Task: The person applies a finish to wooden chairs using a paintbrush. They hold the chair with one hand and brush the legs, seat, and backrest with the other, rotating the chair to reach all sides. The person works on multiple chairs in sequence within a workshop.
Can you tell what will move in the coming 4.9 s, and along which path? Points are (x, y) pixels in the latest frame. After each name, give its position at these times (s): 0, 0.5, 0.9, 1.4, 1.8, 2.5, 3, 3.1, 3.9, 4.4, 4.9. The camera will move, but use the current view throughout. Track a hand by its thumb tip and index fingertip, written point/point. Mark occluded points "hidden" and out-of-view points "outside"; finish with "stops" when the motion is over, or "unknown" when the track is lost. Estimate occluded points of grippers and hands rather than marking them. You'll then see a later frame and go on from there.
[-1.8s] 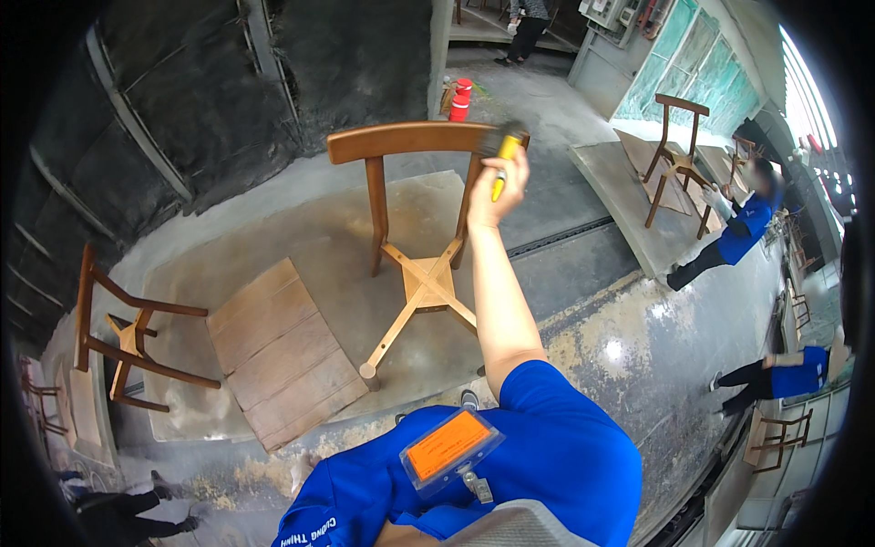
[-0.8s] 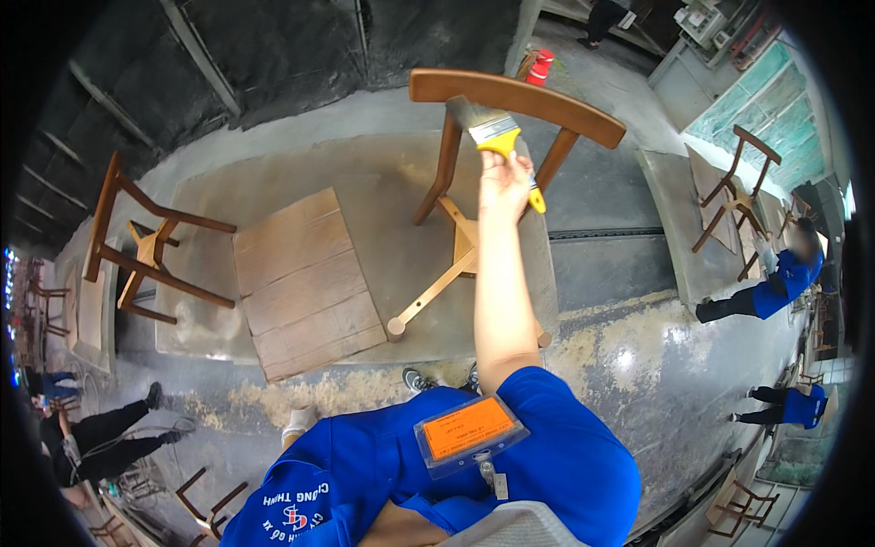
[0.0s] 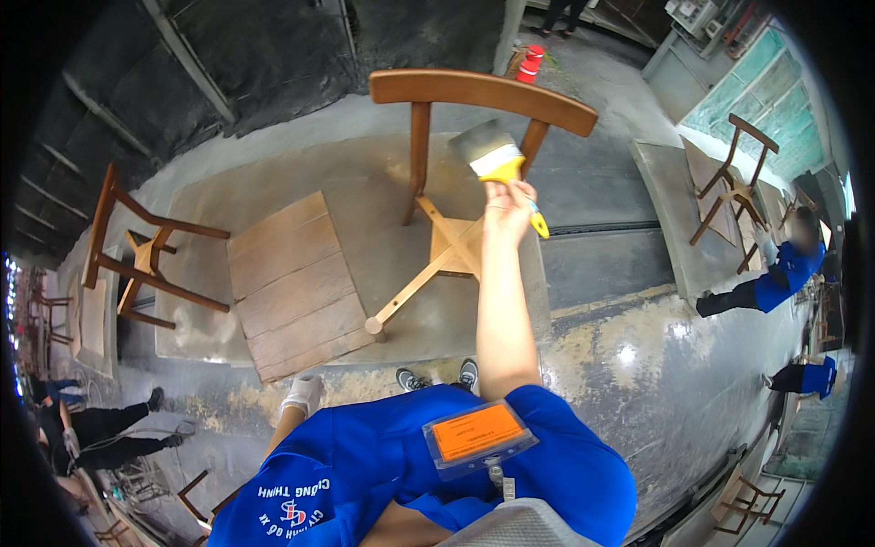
yellow-handled paintbrush: (502, 168) (550, 173) (543, 184) (549, 159) (574, 184) (503, 97) (508, 96) (385, 102) (589, 369) (616, 289) (490, 194)
wooden chair frame: (457, 245) (457, 245) (457, 245) (457, 245) (457, 245) (457, 245) (457, 245) (457, 245) (460, 242) (471, 229) (466, 221)
left hand: (320, 376)/(322, 382) (339, 390)/(341, 396) (347, 399)/(349, 402) (350, 413)/(353, 419) (351, 410)/(354, 418) (333, 393)/(336, 399) (331, 377)/(325, 376) (333, 375)/(325, 373) (399, 321)/(387, 304) (409, 301)/(395, 278) (408, 283)/(399, 274)
right hand: (512, 186)/(521, 186) (554, 184)/(563, 185) (550, 185)/(557, 186) (553, 176)/(559, 177) (565, 188)/(569, 188) (480, 109)/(473, 110) (487, 105)/(499, 85) (391, 116)/(390, 103) (598, 368)/(605, 369) (617, 295)/(624, 301) (504, 203)/(499, 203)

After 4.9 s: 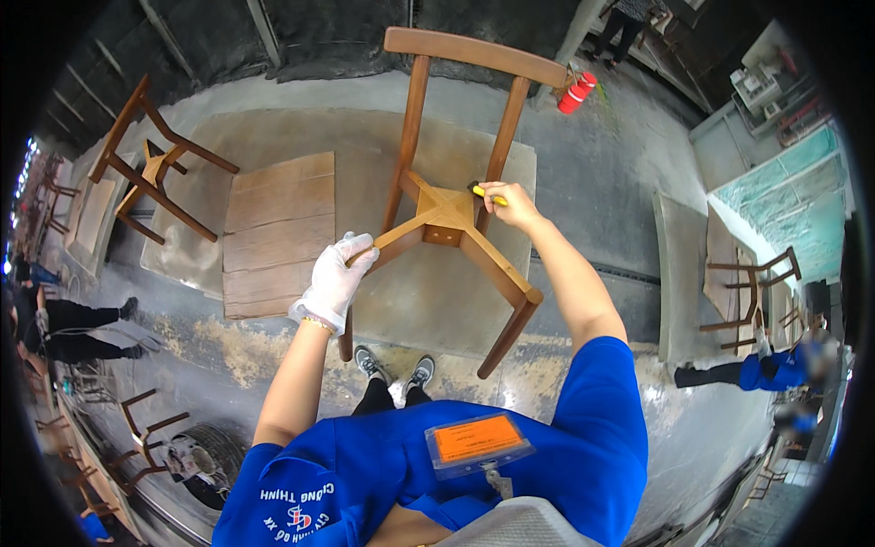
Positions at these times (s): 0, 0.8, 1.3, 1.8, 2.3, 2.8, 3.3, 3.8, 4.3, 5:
yellow-handled paintbrush: (485, 194) (427, 88) (432, 72) (616, 212) (526, 329) (518, 350) (525, 380) (491, 373) (503, 359) (544, 337)
wooden chair frame: (444, 209) (436, 193) (432, 184) (456, 194) (455, 197) (454, 194) (448, 192) (447, 192) (447, 191) (449, 198)
left hand: (373, 255)/(368, 245) (378, 243)/(374, 232) (382, 233)/(376, 218) (378, 201)/(375, 197) (382, 187)/(375, 184) (386, 183)/(384, 178) (388, 182)/(390, 176) (397, 175)/(392, 173) (396, 176)/(391, 176) (386, 182)/(382, 183)
right hand: (498, 207)/(491, 205) (436, 110)/(431, 109) (436, 92)/(429, 90) (622, 224)/(633, 232) (542, 324)/(547, 329) (545, 338)/(543, 342) (550, 362)/(553, 364) (493, 377)/(488, 372) (506, 363)/(501, 360) (559, 336)/(562, 333)

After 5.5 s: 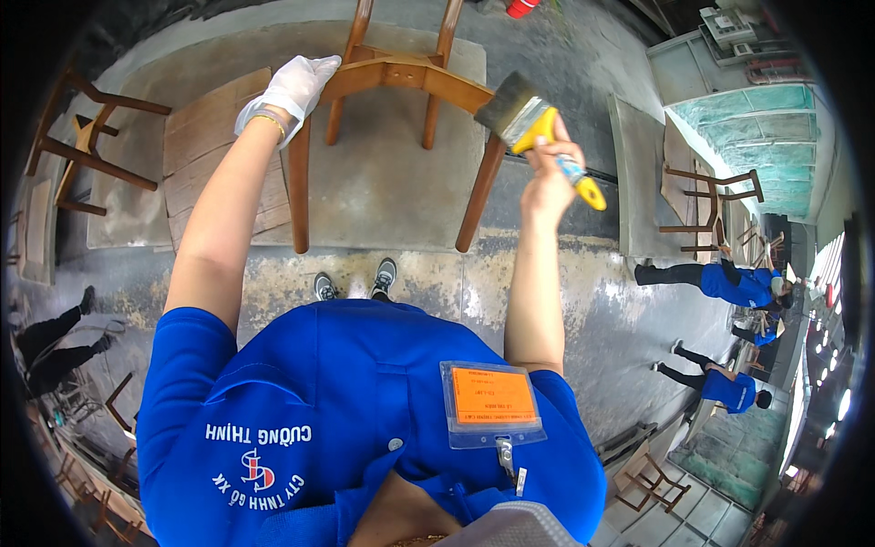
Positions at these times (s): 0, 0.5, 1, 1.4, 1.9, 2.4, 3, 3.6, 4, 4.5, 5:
yellow-handled paintbrush: (537, 134) (439, 98) (397, 102) (365, 116) (421, 99) (388, 97) (323, 104) (321, 125) (321, 111) (349, 270) (454, 344)
wooden chair frame: (403, 71) (403, 68) (401, 67) (407, 65) (402, 67) (399, 71) (380, 68) (374, 74) (374, 77) (370, 76) (401, 92)
left hand: (338, 62)/(329, 66) (336, 65)/(329, 71) (325, 59)/(323, 70) (322, 47)/(327, 64) (331, 69)/(328, 74) (322, 59)/(339, 71) (311, 47)/(332, 53) (325, 46)/(346, 70) (322, 44)/(344, 71) (328, 66)/(342, 86) (373, 134)/(370, 136)
right hand: (535, 145)/(542, 154) (434, 120)/(429, 117) (394, 106)/(401, 114) (365, 121)/(384, 124) (404, 117)/(403, 118) (377, 113)/(378, 126) (317, 139)/(323, 142) (316, 156)/(319, 160) (314, 152)/(320, 149) (358, 286)/(355, 284) (454, 344)/(456, 340)

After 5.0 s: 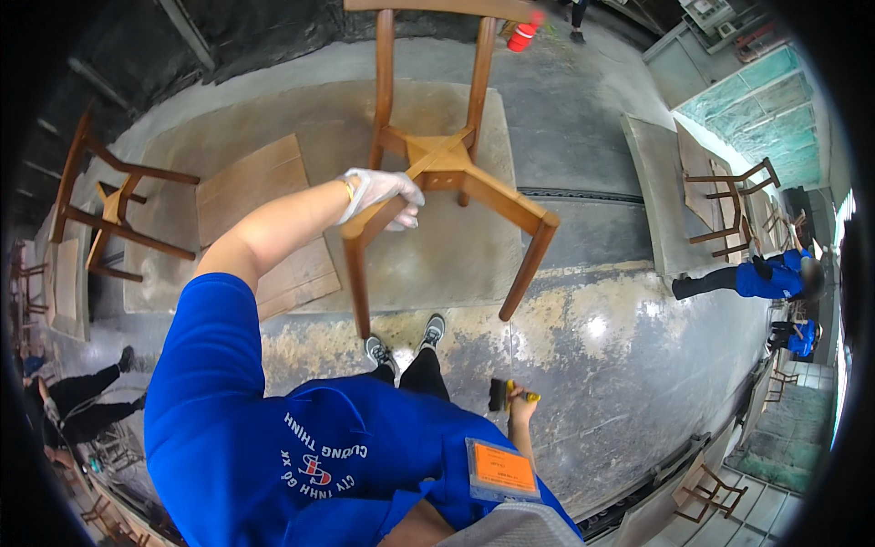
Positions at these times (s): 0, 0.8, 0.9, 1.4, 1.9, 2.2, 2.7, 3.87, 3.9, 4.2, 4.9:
yellow-handled paintbrush: (511, 392) (538, 359) (536, 359) (534, 367) (513, 358) (516, 337) (509, 269) (508, 317) (509, 311) (520, 212) (501, 287)
wooden chair frame: (439, 160) (372, 183) (363, 180) (367, 195) (372, 193) (374, 207) (361, 191) (358, 176) (360, 171) stops
left hand: (419, 205)/(415, 207) (388, 236)/(383, 239) (391, 225)/(386, 226) (398, 219)/(397, 224) (323, 220)/(320, 228) (321, 227)/(316, 237) (293, 166)/(292, 168) (314, 196)/(307, 187) stops
right hand: (511, 393)/(513, 389) (534, 352)/(534, 359) (531, 352)/(532, 358) (529, 362)/(530, 368) (508, 351)/(508, 359) (518, 332)/(519, 333) (515, 281)/(524, 285) (519, 295)/(523, 296) (522, 292)/(524, 293) (522, 229)/(531, 238) (502, 274)/(513, 277)

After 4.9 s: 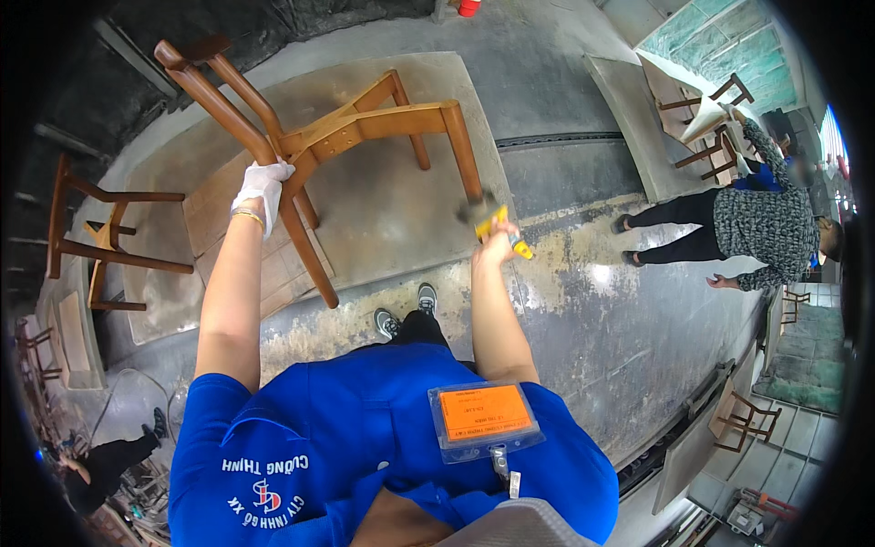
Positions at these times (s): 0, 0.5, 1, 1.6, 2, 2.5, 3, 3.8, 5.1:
yellow-handled paintbrush: (494, 224) (492, 226) (501, 189) (468, 112) (444, 143) (339, 185) (351, 278) (333, 209) (539, 279)
wooden chair frame: (330, 137) (330, 133) (333, 132) (340, 130) (349, 128) (352, 128) (346, 131) (343, 130) (405, 128)
left hand: (290, 165)/(283, 161) (289, 162)/(281, 157) (293, 162)/(283, 157) (301, 162)/(292, 157) (309, 163)/(299, 160) (301, 160)/(280, 164) (223, 83)/(259, 91) (265, 55)/(283, 73) (348, 107)/(352, 123)
right hand: (492, 211)/(504, 212) (499, 220)/(502, 224) (510, 198)/(521, 204) (469, 131)/(472, 139) (436, 162)/(432, 167) (341, 195)/(355, 197) (355, 288)/(357, 289) (351, 231)/(349, 234) (532, 283)/(533, 286)

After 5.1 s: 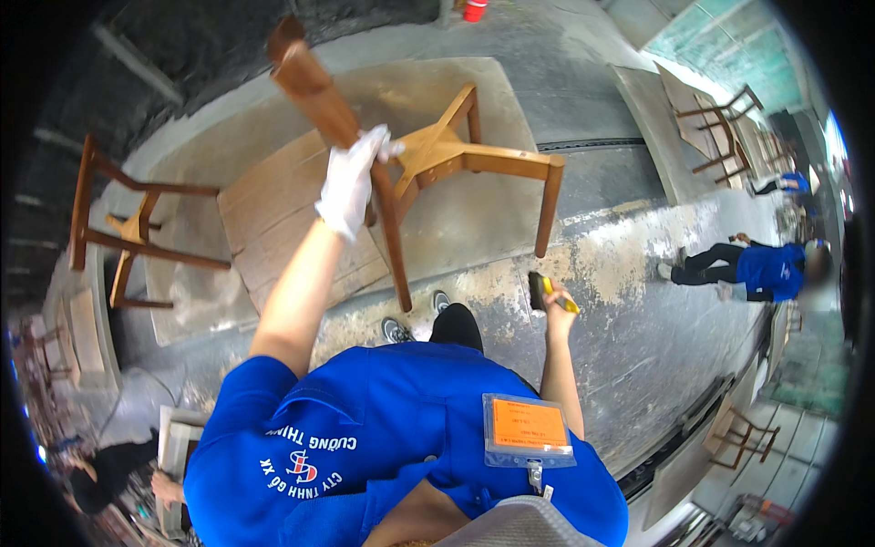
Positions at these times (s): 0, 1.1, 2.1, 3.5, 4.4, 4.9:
yellow-handled paintbrush: (550, 291) (605, 246) (558, 188) (495, 210) (624, 180) (574, 196)
wooden chair frame: (432, 153) (453, 130) (509, 129) stops
left hand: (379, 133)/(381, 148) (521, 108)/(518, 108) (433, 260)/(426, 251) (341, 312)/(335, 314) (351, 300)/(347, 299) (444, 231)/(418, 209)
right hand: (543, 295)/(544, 298) (600, 248)/(606, 247) (564, 184)/(571, 192) (495, 221)/(506, 238) (625, 193)/(626, 204) (579, 195)/(586, 199)

